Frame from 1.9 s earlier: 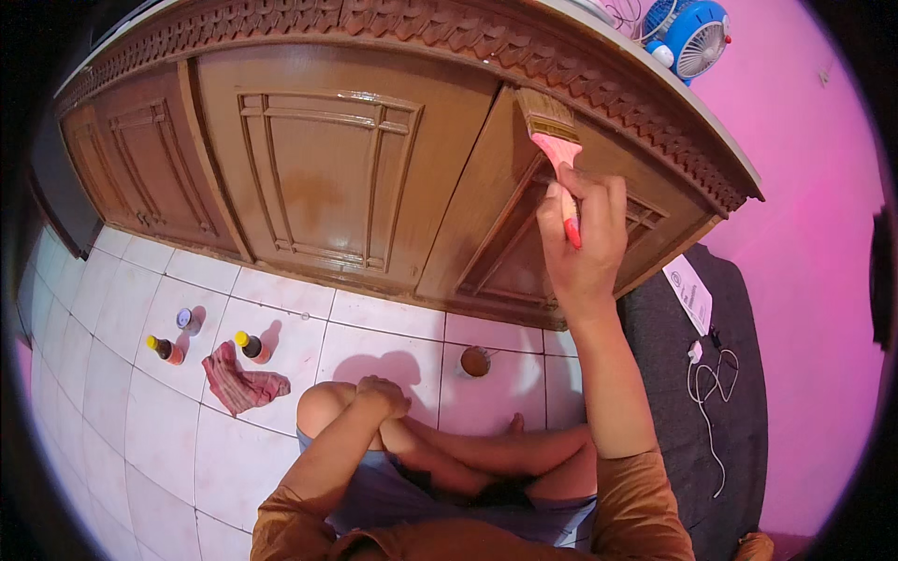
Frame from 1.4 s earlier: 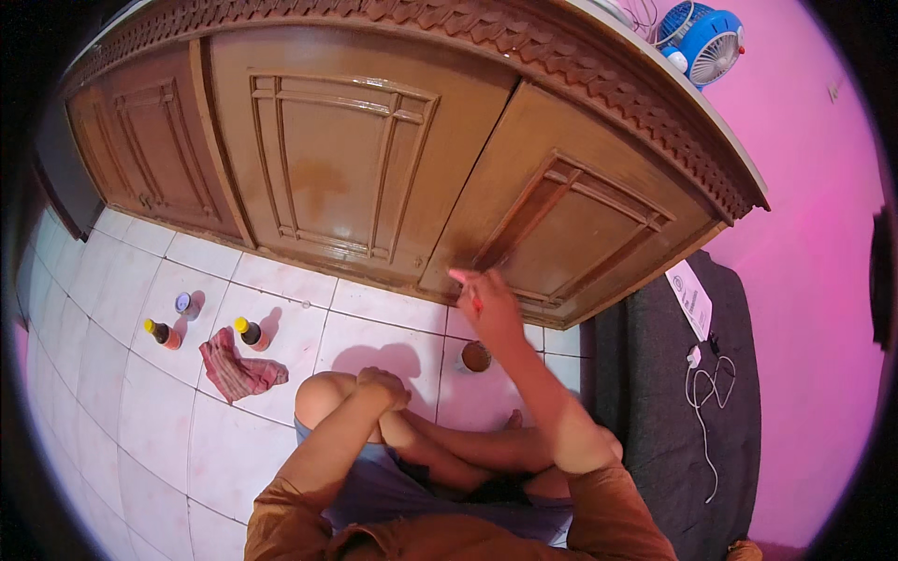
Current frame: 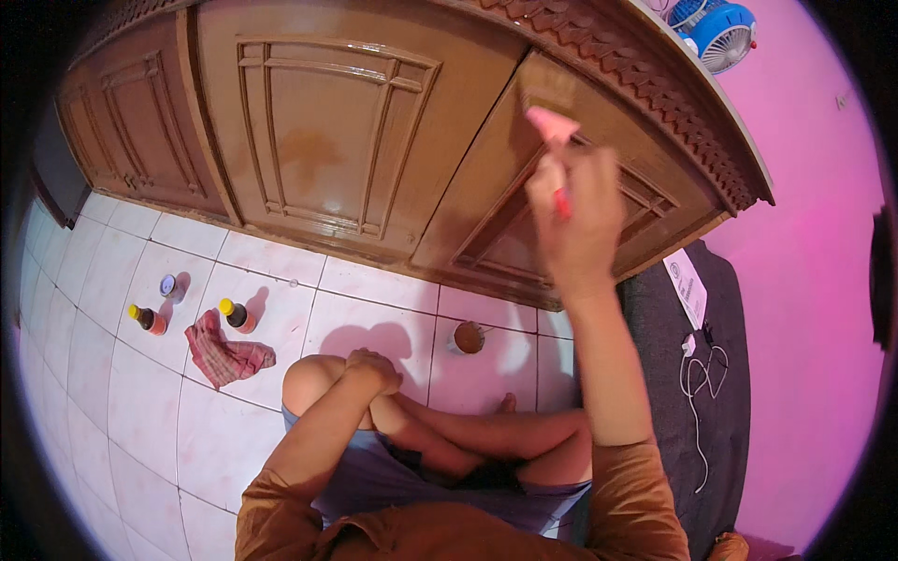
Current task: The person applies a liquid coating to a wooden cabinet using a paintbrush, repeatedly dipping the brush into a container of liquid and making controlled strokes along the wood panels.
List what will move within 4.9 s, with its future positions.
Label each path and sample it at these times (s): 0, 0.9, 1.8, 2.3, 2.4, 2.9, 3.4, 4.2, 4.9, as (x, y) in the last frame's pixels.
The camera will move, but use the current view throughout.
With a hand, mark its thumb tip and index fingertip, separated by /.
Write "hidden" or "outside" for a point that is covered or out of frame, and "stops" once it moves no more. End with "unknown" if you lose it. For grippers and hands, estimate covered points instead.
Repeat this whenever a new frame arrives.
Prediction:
pink-handled paintbrush: (553, 128) (526, 189) (521, 203) (530, 200) (494, 228) (481, 238) (465, 261) (501, 229) (486, 238)
right hand: (547, 173)/(559, 148) (515, 233)/(528, 211) (508, 237)/(515, 234) (517, 233)/(525, 230) (483, 262)/(489, 259) (486, 260)/(486, 246) (461, 286)/(465, 276) (489, 263)/(503, 235) (477, 272)/(490, 245)

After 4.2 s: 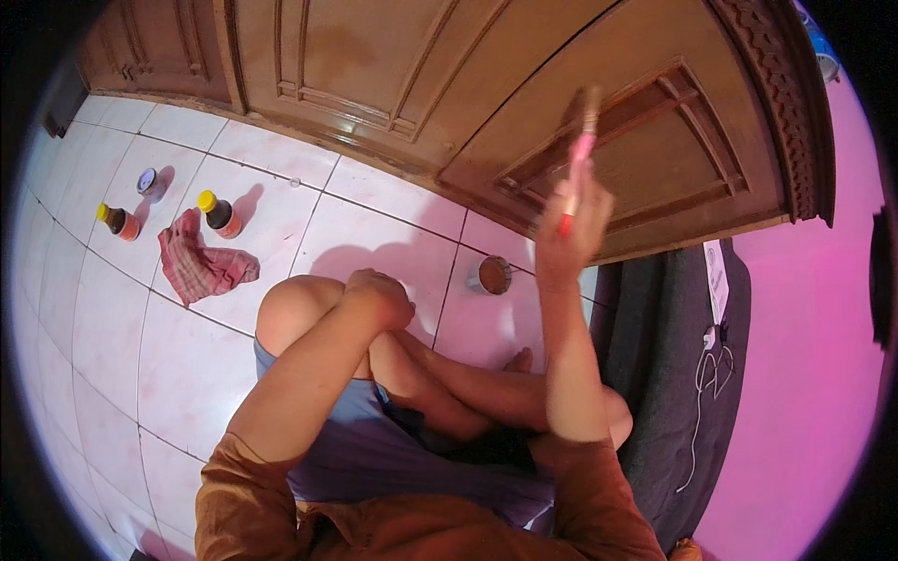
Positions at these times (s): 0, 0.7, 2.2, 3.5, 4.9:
pink-handled paintbrush: (581, 150) (555, 158) (469, 212) (601, 115) (730, 109)
left hand: (415, 307)/(388, 302) (417, 307)/(388, 302) (415, 306)/(388, 303) (410, 304)/(387, 298) (400, 304)/(371, 294)
right hand: (556, 187)/(583, 158) (535, 196)/(557, 168) (462, 229)/(471, 213) (586, 153)/(597, 114) (707, 149)/(732, 123)

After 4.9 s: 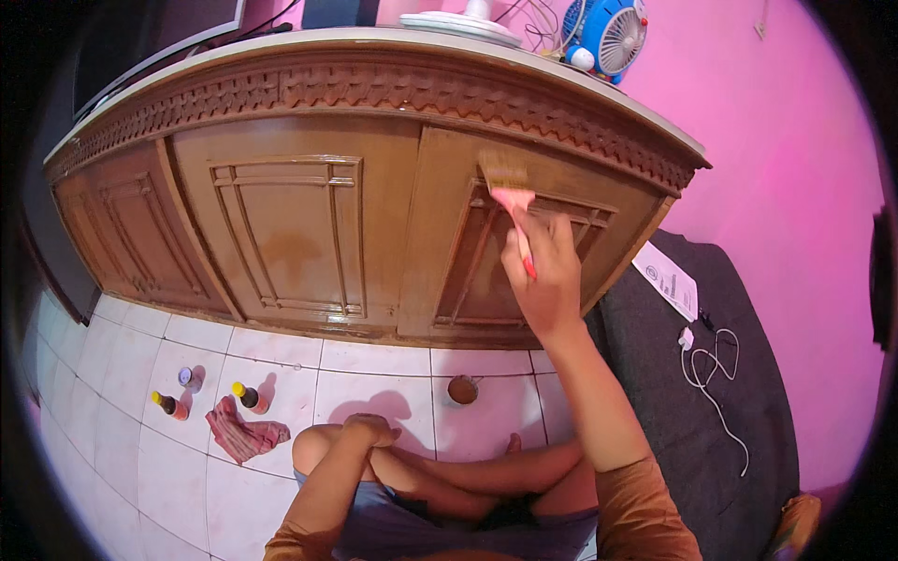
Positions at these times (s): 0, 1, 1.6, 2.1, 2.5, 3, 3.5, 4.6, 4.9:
pink-handled paintbrush: (512, 199) (512, 211) (543, 220) (530, 185) (505, 193) (514, 167) (504, 361) (472, 378) (487, 378)
right hand: (512, 240)/(517, 209) (514, 250)/(516, 220) (549, 249)/(552, 223) (552, 211)/(541, 185) (528, 210)/(521, 191) (532, 191)/(529, 170) (522, 366)/(522, 358) (467, 378)/(478, 376) (489, 374)/(495, 377)

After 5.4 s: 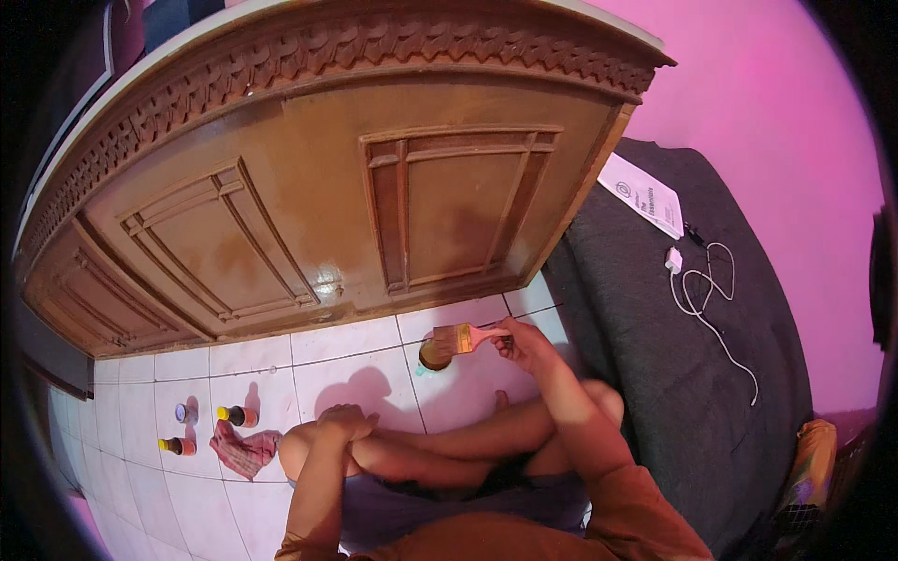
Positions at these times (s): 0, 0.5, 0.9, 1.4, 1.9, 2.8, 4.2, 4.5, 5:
pink-handled paintbrush: (478, 335) (508, 302) (547, 201) (528, 136) (554, 105) (572, 138) (569, 160) (554, 143) (542, 138)
right hand: (502, 324)/(496, 331) (540, 299)/(526, 299) (582, 213)/(571, 206) (552, 157)/(558, 144) (575, 127)/(581, 115) (582, 172)/(592, 158) (579, 185)/(588, 170) (564, 178)/(575, 162) (545, 177)/(557, 159)

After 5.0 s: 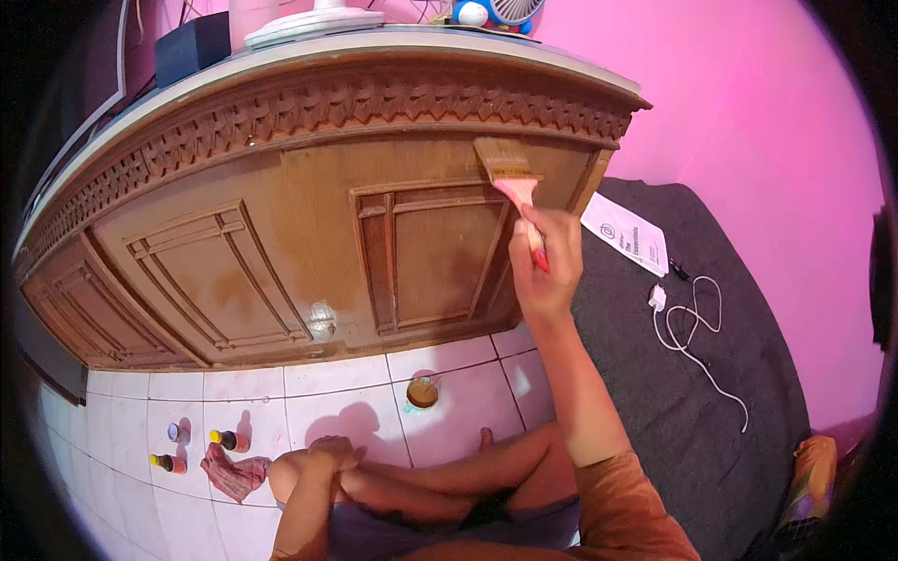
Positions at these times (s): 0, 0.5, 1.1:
pink-handled paintbrush: (516, 191) (487, 201) (485, 194)
right hand: (520, 228)/(530, 211) (492, 233)/(501, 213) (488, 237)/(495, 217)

